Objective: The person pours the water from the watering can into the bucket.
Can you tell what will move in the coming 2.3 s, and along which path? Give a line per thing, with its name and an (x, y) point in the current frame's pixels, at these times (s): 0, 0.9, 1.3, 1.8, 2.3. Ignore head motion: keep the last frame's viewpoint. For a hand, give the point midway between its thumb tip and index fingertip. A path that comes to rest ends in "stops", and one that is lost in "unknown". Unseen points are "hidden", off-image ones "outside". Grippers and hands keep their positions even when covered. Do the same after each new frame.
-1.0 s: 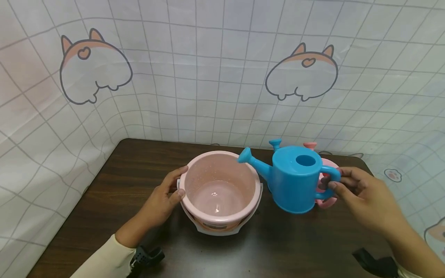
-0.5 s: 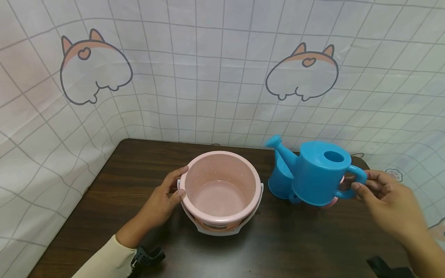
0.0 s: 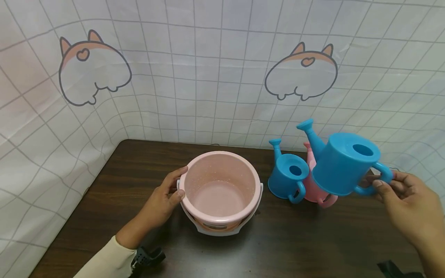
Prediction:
large blue watering can: (344, 164) (372, 157) (374, 160) (372, 163) (363, 171)
right hand: (374, 177) (390, 172) (393, 175) (389, 180) (379, 185)

